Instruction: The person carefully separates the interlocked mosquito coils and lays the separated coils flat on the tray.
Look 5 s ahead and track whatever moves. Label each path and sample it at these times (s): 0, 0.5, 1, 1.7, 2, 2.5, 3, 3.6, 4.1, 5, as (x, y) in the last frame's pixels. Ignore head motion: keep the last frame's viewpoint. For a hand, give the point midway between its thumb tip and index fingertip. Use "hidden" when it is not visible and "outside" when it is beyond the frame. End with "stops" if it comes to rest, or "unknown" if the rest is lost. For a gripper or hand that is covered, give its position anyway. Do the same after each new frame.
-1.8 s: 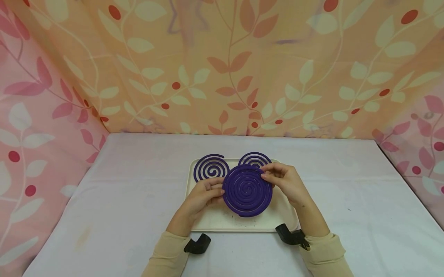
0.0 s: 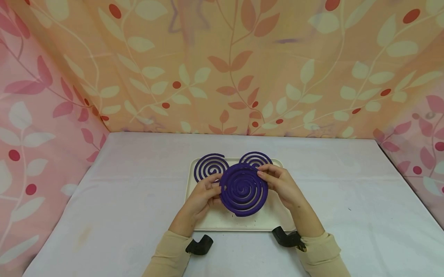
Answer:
purple spiral mosquito coil: (243, 189) (240, 181) (241, 183) (242, 184) (240, 184) (240, 184) (238, 183) (239, 186) (235, 184) (208, 206)
purple spiral mosquito coil: (244, 190) (240, 182) (243, 184) (247, 186) (244, 185) (244, 186) (245, 184) (242, 190) (248, 184) (266, 200)
left hand: (225, 184) (220, 179) (226, 183) (231, 189) (230, 185) (228, 183) (227, 182) (229, 184) (223, 182) (197, 201)
right hand: (257, 174) (256, 182) (258, 177) (260, 175) (259, 178) (258, 181) (258, 182) (255, 183) (261, 178) (280, 192)

